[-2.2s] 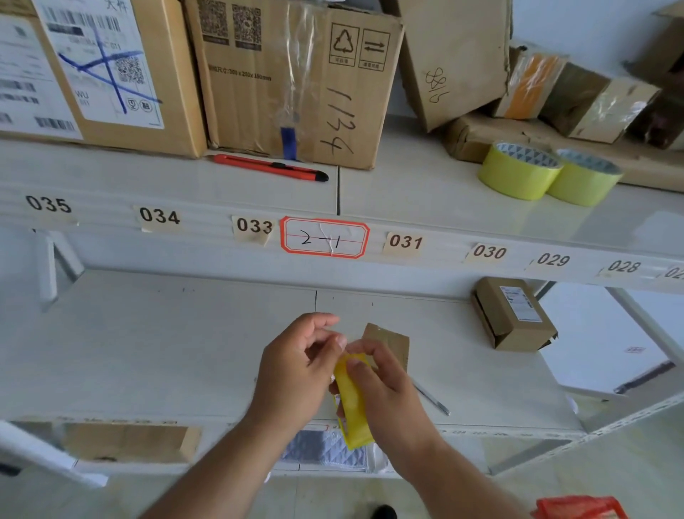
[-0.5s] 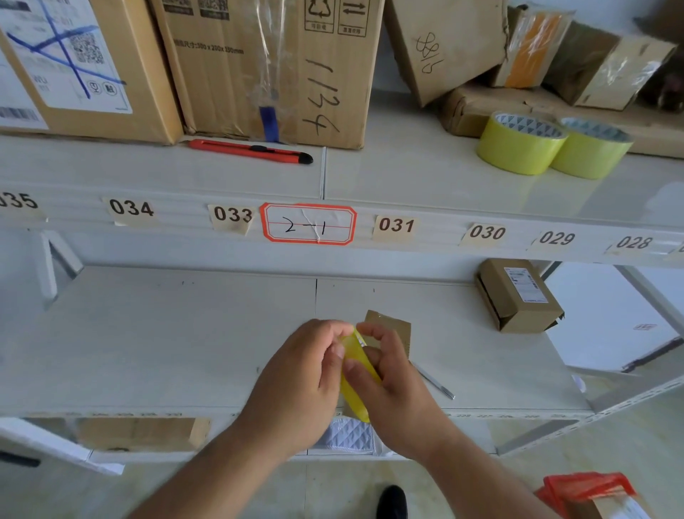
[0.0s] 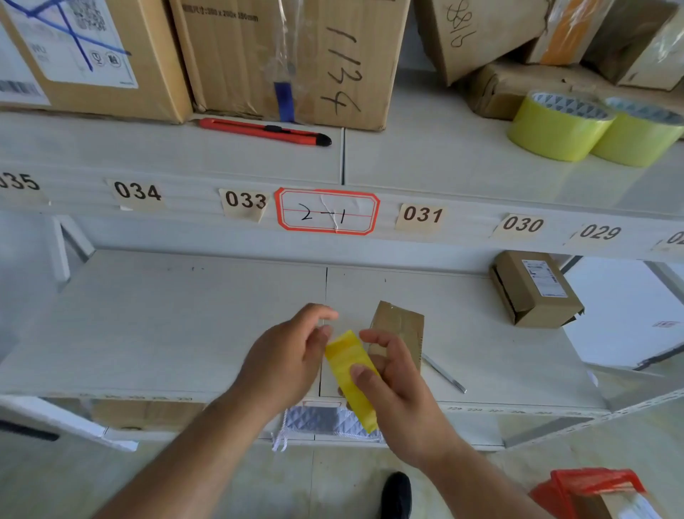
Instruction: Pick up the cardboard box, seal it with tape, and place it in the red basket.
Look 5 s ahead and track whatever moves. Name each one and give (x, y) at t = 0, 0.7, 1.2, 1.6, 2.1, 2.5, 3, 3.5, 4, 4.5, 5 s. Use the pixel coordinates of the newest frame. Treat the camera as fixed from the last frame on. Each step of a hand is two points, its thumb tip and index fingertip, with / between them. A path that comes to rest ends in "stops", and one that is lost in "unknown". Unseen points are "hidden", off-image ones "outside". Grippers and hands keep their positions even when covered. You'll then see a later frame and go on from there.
yellow tape roll: (353, 377) (311, 350) (255, 345) stops
small cardboard box with shipping label: (399, 332) (399, 332) (390, 342) (397, 323) (389, 336) (392, 339) (405, 323) (394, 341) (400, 332) (403, 337) (394, 346)
left hand: (329, 327)/(336, 317) (318, 343)/(311, 369) (301, 347)/(296, 350) (355, 347)/(360, 360) (352, 348)/(354, 354) (341, 356)/(341, 377) (352, 316)/(363, 339) (359, 321)/(355, 344) (337, 371)/(351, 374) (353, 339)/(354, 354) (357, 342)/(358, 367)
right hand: (357, 366)/(357, 338) (358, 338)/(349, 361) (397, 379)/(397, 387) (373, 382)/(367, 360) (380, 336)/(396, 310) (412, 311)/(414, 329) (366, 377)/(362, 357) (397, 315)/(400, 333) (365, 368)/(364, 354) (358, 414)/(350, 383) (390, 347)/(406, 323)

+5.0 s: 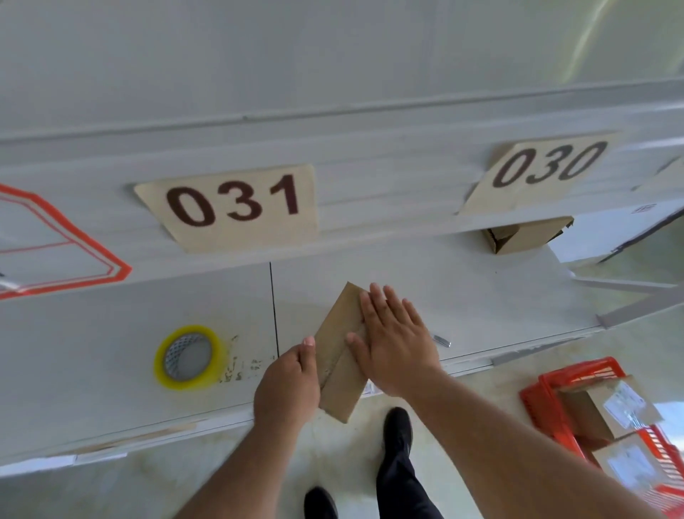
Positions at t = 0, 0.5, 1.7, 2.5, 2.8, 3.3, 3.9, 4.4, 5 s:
small cardboard box with shipping label: (344, 351) (347, 346) (360, 342) (380, 337) (541, 395) outside outside outside outside
left hand: (307, 334)/(316, 359) (295, 337)/(312, 366) (320, 320)/(331, 329) (397, 403)/(347, 349) outside/(451, 343) outside outside outside (679, 469)/(681, 459)
right hand: (349, 330)/(367, 291) (374, 294)/(374, 287) (400, 327)/(379, 337) (371, 417)/(379, 374) (542, 421)/(526, 385) outside outside outside outside

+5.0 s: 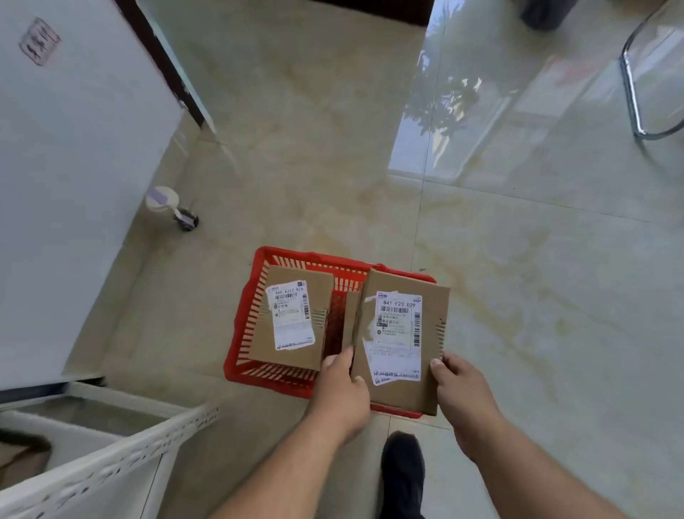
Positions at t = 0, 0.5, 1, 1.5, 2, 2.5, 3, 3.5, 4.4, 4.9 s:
small cardboard box with shipping label: (400, 340) (376, 335) (367, 326) stops
small cardboard box with torn hole: (21, 458) (21, 458) (21, 458) (21, 458) (21, 458) (21, 458) outside outside outside outside
left hand: (354, 373)/(354, 339) (349, 365)/(333, 336) (206, 475)/(192, 412) unknown
right hand: (438, 365)/(420, 359) (409, 350)/(397, 341) (372, 391)/(343, 377) unknown

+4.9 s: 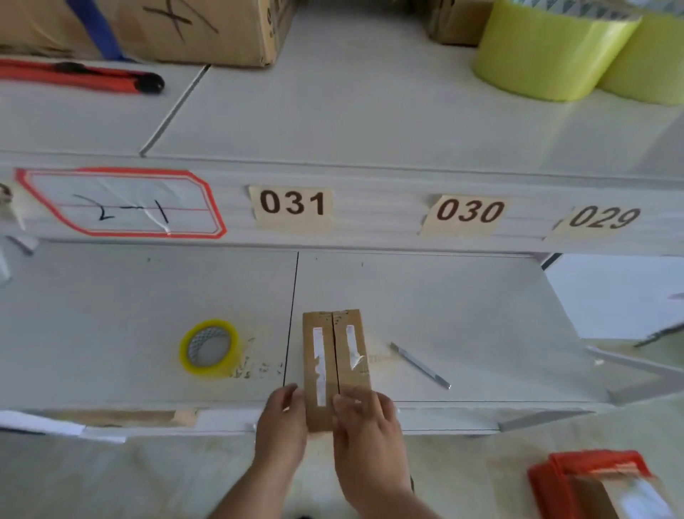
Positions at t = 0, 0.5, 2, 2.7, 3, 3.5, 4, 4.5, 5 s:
strip of used clear tape: hidden hidden (349, 360) (349, 360) (359, 359) stops
left hand: (301, 391)/(309, 389) (319, 395)/(310, 359) (315, 365)/(314, 370) (316, 366)/(309, 366) (316, 367)/(310, 366) (331, 376)/(309, 343) (337, 382)/(306, 342) (353, 415)/(373, 377) (352, 428)/(378, 383)
right hand: (337, 423)/(332, 407) (332, 413)/(363, 377) (368, 371)/(373, 366) (382, 368)/(386, 362) (380, 367)/(373, 361) (382, 367)/(375, 364) (399, 363)/(388, 344) (380, 371)/(378, 366) (375, 360)/(380, 352)

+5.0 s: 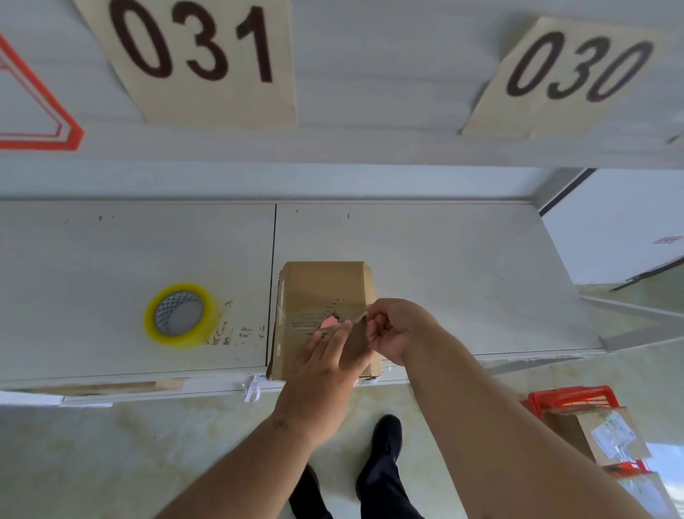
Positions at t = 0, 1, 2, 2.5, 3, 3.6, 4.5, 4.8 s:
yellow tape roll: (181, 315) (181, 315) (181, 315) (181, 315) (181, 315) (181, 315) (161, 305) (207, 357)
strip of used clear tape: (353, 320) (359, 324) (294, 310) (158, 355) (92, 344) (131, 355) stops
left hand: (343, 392)/(370, 345) (345, 387)/(342, 351) (275, 302)/(283, 307) (128, 355)/(137, 349) (107, 336)/(94, 319) (101, 406)/(134, 373) (179, 316)/(172, 323) (206, 391)/(223, 361)
right hand: (367, 321)/(372, 312) (388, 328)/(378, 311) (339, 348)/(334, 318) (335, 349)/(331, 318) (319, 354)/(311, 343) (311, 408)/(293, 400) (316, 382)/(308, 374) (207, 412)/(222, 383)

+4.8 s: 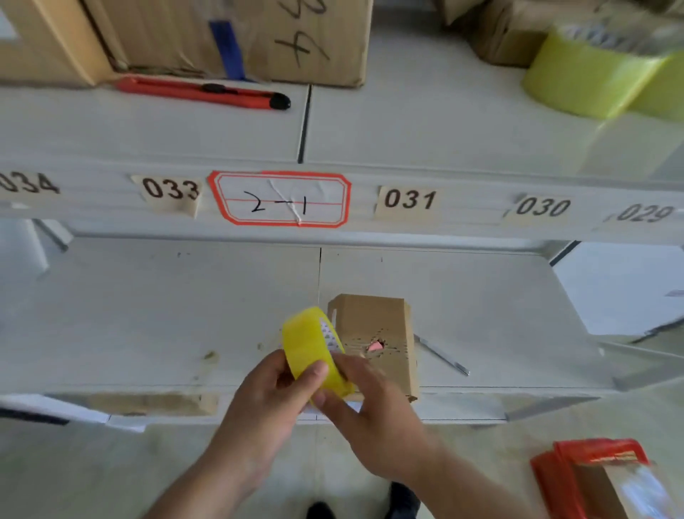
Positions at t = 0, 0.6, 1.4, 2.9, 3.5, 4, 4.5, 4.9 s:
yellow tape roll: (316, 351) (399, 399) (459, 395) (439, 348) (447, 352) (453, 351) (449, 354) (450, 355)
left hand: (328, 368)/(321, 357) (348, 351)/(372, 343) (389, 381)/(400, 395) (315, 332)/(324, 334) (324, 342)/(330, 345) (327, 345)/(334, 348) (334, 350)/(339, 353) (342, 348)/(333, 341)
right hand: (317, 389)/(320, 374) (426, 440)/(433, 429) (440, 393)/(472, 397) (408, 322)/(439, 337) (411, 331)/(437, 337) (416, 329)/(446, 336) (416, 333)/(447, 340) (417, 334)/(449, 342)

